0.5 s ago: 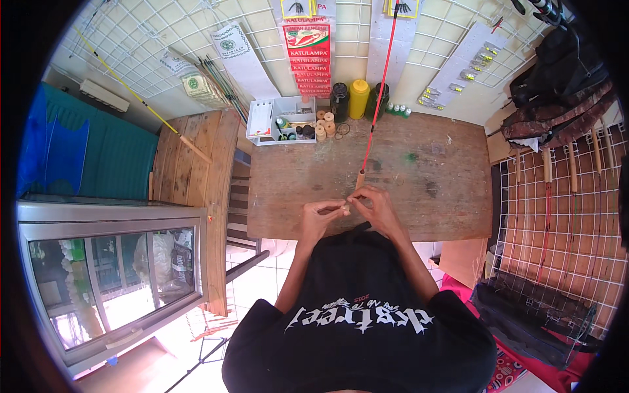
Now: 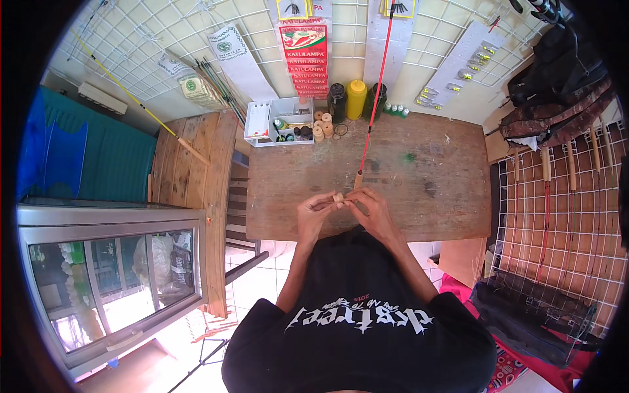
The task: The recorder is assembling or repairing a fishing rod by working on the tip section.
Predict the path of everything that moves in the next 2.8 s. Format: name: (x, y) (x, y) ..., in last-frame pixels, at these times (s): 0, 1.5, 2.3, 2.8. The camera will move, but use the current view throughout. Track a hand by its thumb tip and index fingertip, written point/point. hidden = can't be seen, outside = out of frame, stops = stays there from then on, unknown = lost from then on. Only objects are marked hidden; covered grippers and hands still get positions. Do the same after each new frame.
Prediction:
small wooden spool of fishing line: (339, 200) (343, 197) (346, 175) (356, 170)
left hand: (339, 205)/(336, 193) (337, 199)/(340, 187) (347, 177)/(346, 170) (358, 172)/(359, 166)
right hand: (351, 204)/(351, 200) (355, 195)/(352, 188) (376, 179)/(372, 174) (394, 187)/(396, 179)

